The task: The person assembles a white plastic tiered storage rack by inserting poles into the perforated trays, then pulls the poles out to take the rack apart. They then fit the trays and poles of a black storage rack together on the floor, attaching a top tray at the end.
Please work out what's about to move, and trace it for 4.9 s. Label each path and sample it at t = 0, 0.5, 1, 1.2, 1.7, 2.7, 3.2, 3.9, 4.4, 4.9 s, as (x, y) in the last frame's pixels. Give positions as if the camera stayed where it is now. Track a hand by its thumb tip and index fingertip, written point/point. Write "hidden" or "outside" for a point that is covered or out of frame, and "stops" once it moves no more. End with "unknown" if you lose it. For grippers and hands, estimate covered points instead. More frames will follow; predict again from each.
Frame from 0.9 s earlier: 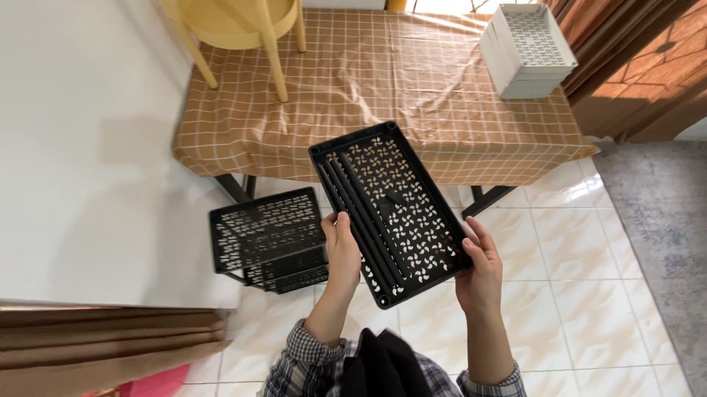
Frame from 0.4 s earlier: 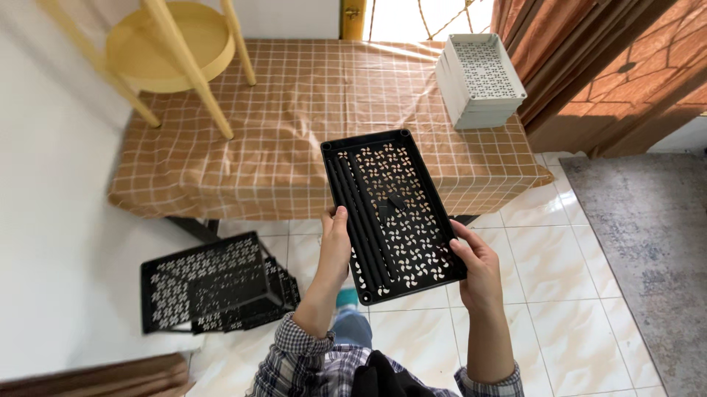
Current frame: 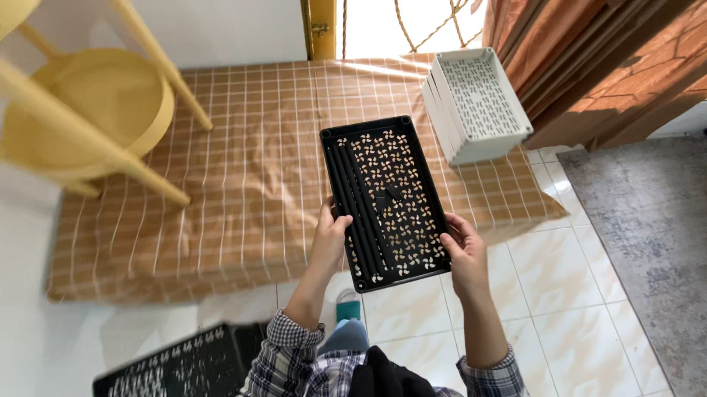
black perforated tray with loose poles: (386, 203) (375, 159) (372, 162) (371, 158) (387, 142) stops
black tiered storage rack: (182, 366) (182, 366) (182, 366) (182, 366) (182, 366) (182, 366) (196, 339) (196, 356) (203, 353) (232, 356)
left hand: (347, 214)/(341, 194) (341, 173)/(337, 161) (342, 179)/(336, 170) (344, 175)/(335, 162) (344, 203)/(336, 183) (270, 352)/(262, 317) (257, 299)/(263, 282) (231, 262)/(231, 262) (245, 260)/(244, 255) (201, 292)/(155, 277)
right hand: (443, 234)/(442, 214) (416, 198)/(419, 176) (411, 201)/(413, 182) (409, 197)/(415, 179) (403, 220)/(404, 201) (293, 339)/(295, 315) (273, 299)/(274, 291) (263, 263)/(264, 244) (274, 256)/(281, 259) (328, 240)/(337, 249)

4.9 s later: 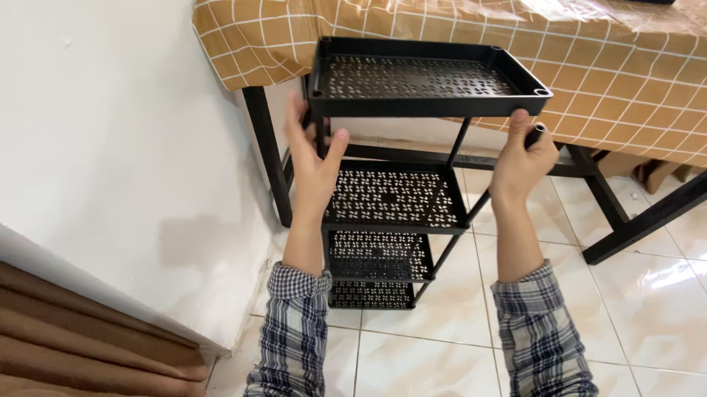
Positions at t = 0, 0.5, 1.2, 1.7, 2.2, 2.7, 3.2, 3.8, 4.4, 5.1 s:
black tiered storage rack: (398, 182) (426, 178) (450, 187) (464, 179) (475, 178) (501, 128) (513, 133) (510, 134) (495, 169) (496, 175)
left hand: (342, 131)/(295, 96) (372, 144)/(353, 105) (418, 130)/(438, 100) (422, 135)/(439, 110) (421, 131)/(398, 77) (464, 173)/(468, 113) (483, 185)/(467, 175) (489, 174)/(455, 187) (442, 165)/(441, 171) (395, 175)/(404, 160)
right hand: (522, 110)/(517, 144) (391, 162)/(403, 143) (432, 135)/(436, 129) (437, 144)/(426, 150) (496, 177)/(485, 180) (483, 183)/(507, 175) (488, 193)/(519, 188) (490, 171)/(522, 170) (539, 166)/(558, 140) (545, 212)/(545, 214)

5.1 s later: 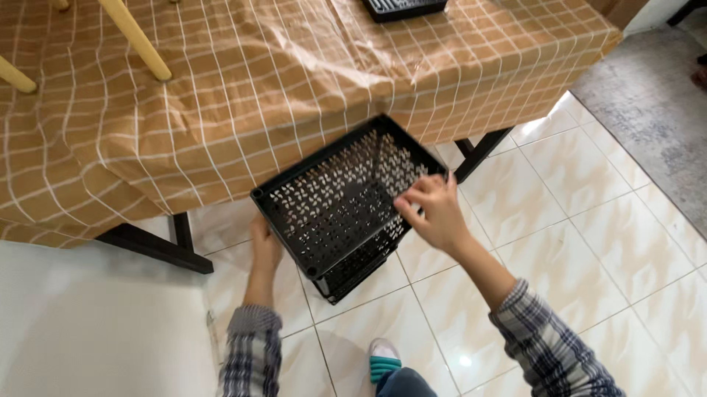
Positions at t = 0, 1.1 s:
black tiered storage rack: (351, 210) (345, 248)
left hand: (280, 210)/(282, 193) (378, 175)/(372, 181)
right hand: (399, 205)/(402, 203) (389, 161)/(366, 166)

